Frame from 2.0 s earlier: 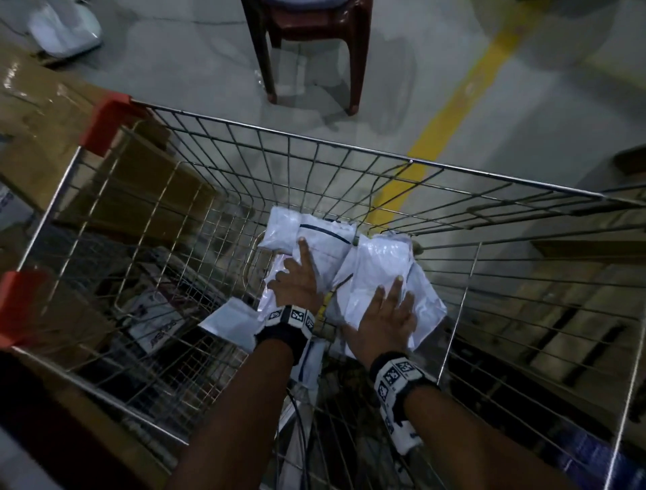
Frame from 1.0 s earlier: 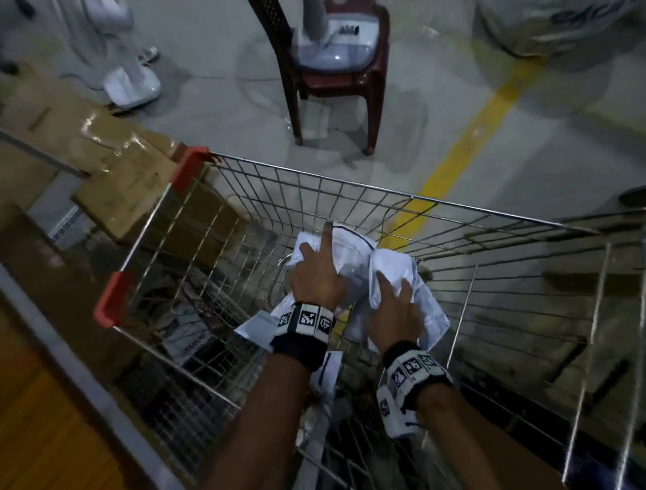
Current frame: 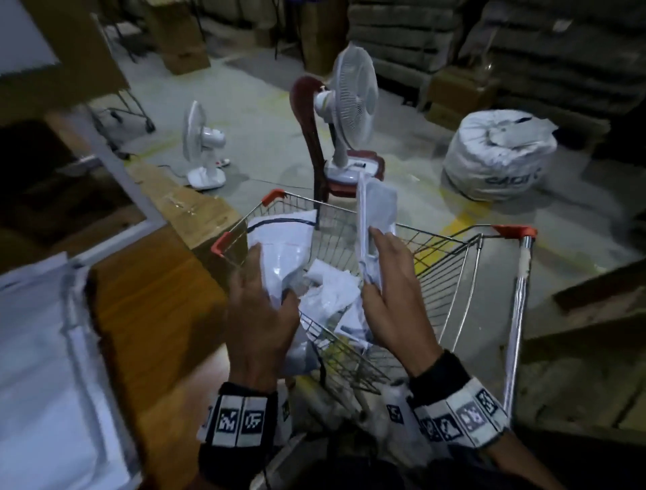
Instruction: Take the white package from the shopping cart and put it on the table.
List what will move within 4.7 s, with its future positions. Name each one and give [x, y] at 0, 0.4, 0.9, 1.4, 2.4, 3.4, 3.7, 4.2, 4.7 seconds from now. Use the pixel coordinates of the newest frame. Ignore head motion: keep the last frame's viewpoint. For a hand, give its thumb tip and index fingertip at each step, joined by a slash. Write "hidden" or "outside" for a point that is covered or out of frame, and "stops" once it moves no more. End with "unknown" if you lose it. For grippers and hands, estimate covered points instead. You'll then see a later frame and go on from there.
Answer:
white package with black stripe: [281, 268] [172, 434] outside outside outside outside outside outside outside
flat white package: [376, 232] [306, 335] [21, 484] [8, 414] outside [12, 405] [18, 405] [11, 413] outside
left hand: [292, 290]/[260, 245] [198, 457]/[122, 423] outside outside outside outside outside outside outside
right hand: [372, 282]/[372, 231] [311, 411]/[296, 335] outside outside outside outside outside outside outside

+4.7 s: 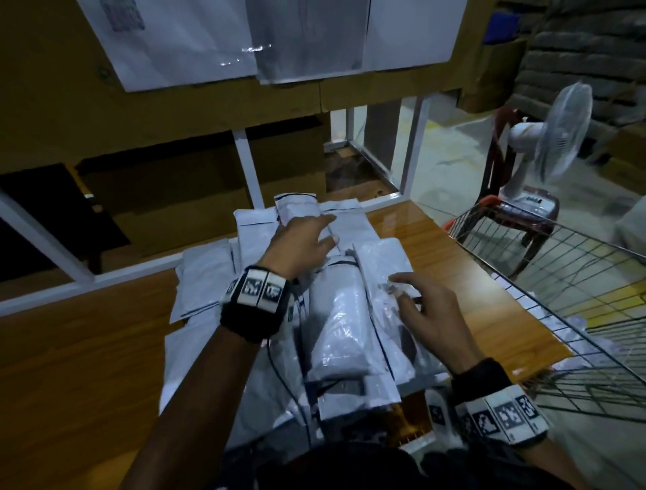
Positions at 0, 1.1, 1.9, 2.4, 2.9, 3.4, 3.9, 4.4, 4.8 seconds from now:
flat white package: [394, 298] [402, 288] stops
plain white package: hidden hidden [509, 312] [509, 312] [509, 312] [509, 312] [509, 312] [505, 308] [522, 286]
thin white package with black stripe: hidden hidden [492, 333] [492, 333] [492, 333] [535, 323] [576, 316] [566, 325] [564, 323]
left hand: [337, 234]/[334, 213] [630, 302]/[608, 285] [560, 262]/[549, 256] [523, 285]/[516, 284] [504, 298]/[498, 295] [509, 291]/[504, 290] [512, 316]/[507, 306] [518, 323]/[522, 296] [535, 291]/[527, 265]
right hand: [400, 290]/[390, 276] outside [611, 288]/[610, 280] [548, 330]/[546, 334] [507, 345]/[500, 358] [569, 339]/[560, 338] [611, 318]/[596, 306] [568, 332]/[566, 326] [543, 325]/[554, 325]

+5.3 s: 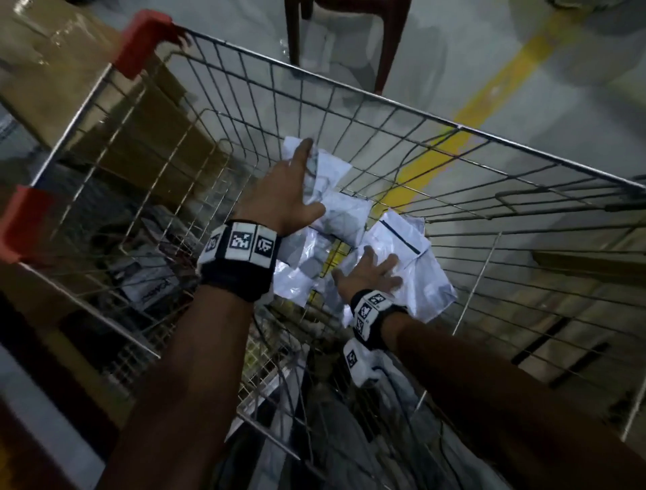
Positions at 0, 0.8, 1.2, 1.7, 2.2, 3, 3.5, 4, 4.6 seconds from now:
plain white package: [308, 192] [312, 186] [313, 188] [276, 204] hidden hidden hidden hidden outside
thin white package with black stripe: [382, 258] [379, 256] [386, 252] [553, 341] hidden hidden hidden hidden hidden
left hand: [321, 207]/[305, 140] [323, 197]/[313, 127] [332, 199]/[315, 129] [316, 263]/[255, 126] unknown
right hand: [335, 269]/[369, 249] [334, 297]/[349, 273] [367, 268]/[377, 236] [458, 445]/[495, 284] unknown

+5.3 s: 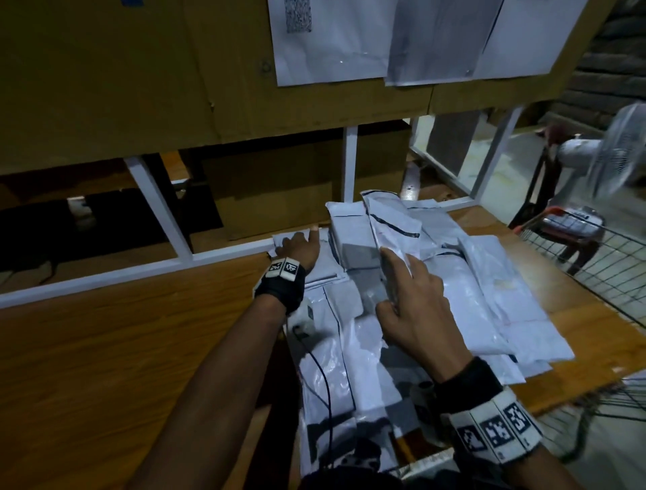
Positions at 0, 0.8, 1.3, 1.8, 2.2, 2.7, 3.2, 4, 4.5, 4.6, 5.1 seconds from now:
thin white package with black stripe: [396, 248] [370, 310] [317, 339] [323, 352] [323, 352] [323, 352] hidden hidden hidden hidden hidden
left hand: [311, 223]/[302, 238] [289, 396]/[288, 374] [247, 396]/[253, 379] [284, 383]/[294, 365] [427, 425]/[432, 404] outside outside outside [632, 306]/[613, 304] [638, 310]/[614, 312] [585, 315]/[576, 306]
right hand: [384, 303]/[384, 250] [367, 364]/[352, 304] [293, 366]/[303, 328] [350, 366]/[360, 329] [511, 426]/[518, 388] outside outside outside outside outside/[643, 344] [643, 348]/outside

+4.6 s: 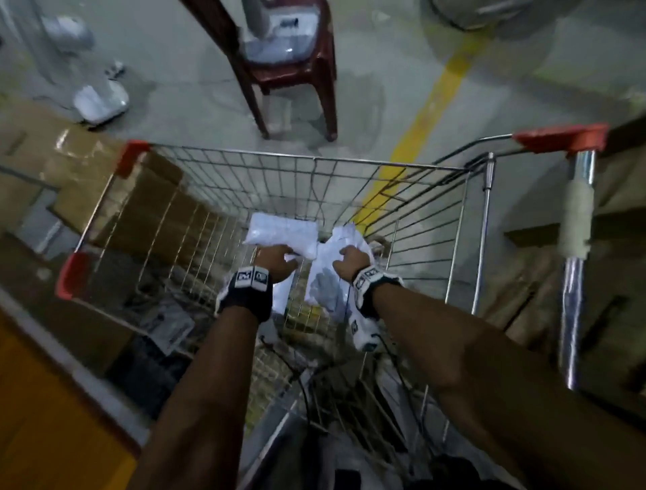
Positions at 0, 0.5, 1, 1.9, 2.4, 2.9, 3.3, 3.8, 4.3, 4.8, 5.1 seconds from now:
puffy white package: [283, 234] [282, 233] [284, 243] [261, 264] [266, 265] [265, 266] [267, 266] [258, 249] [128, 271] outside outside
crinkled white package: hidden [354, 262] [347, 252] [316, 263] [324, 272] [327, 272] [327, 272] [314, 241] [267, 238] [26, 469] outside
left hand: [302, 254]/[294, 256] [290, 252]/[284, 236] [289, 256]/[282, 222] [281, 278]/[237, 264] [288, 283]/[241, 264] [287, 281]/[242, 264] [287, 283]/[240, 266] [276, 262]/[235, 229] [150, 312]/[48, 249] outside unknown
right hand: [340, 259]/[346, 259] [347, 265]/[358, 250] [334, 249]/[337, 262] [325, 240]/[325, 252] [314, 286]/[309, 259] [309, 310]/[295, 282] [310, 303]/[298, 288] [281, 267]/[284, 260] [185, 351]/[188, 275] outside outside

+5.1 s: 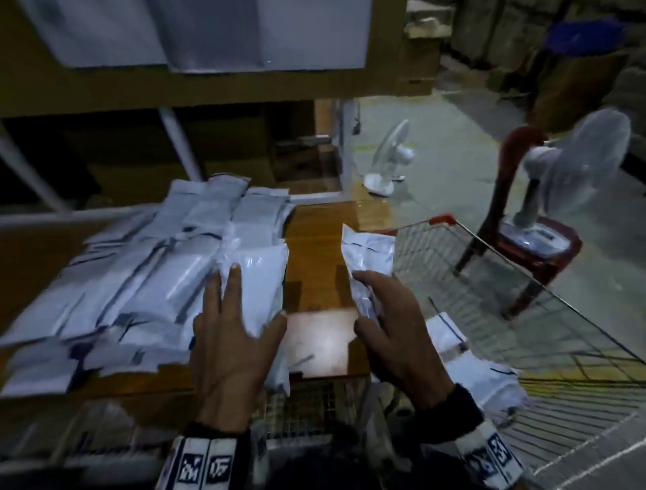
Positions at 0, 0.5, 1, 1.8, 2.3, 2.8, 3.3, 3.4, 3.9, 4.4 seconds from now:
puffy white package: [254, 293] [141, 280] [184, 259] [181, 259] [180, 263] [180, 263] [180, 263] [180, 263] [180, 263] hidden
crinkled white package: [368, 273] [268, 259] [252, 227] [249, 188] [267, 207] [254, 203] [257, 208] [257, 208] [257, 208] hidden
left hand: [282, 316]/[234, 265] [162, 292]/[102, 250] [193, 260]/[167, 229] [151, 230]/[157, 218] [165, 243]/[174, 235] [168, 252]/[181, 244] [210, 299]/[218, 295] [232, 312]/[240, 308] [397, 376]/[399, 374] [475, 297]/[473, 300]
right hand: [363, 320]/[353, 275] [235, 296]/[234, 255] [197, 259]/[207, 221] [209, 194]/[219, 174] [224, 211]/[241, 201] [223, 201]/[239, 184] [246, 313]/[267, 283] [274, 337]/[294, 307] [471, 414]/[485, 383] [515, 349]/[528, 335]

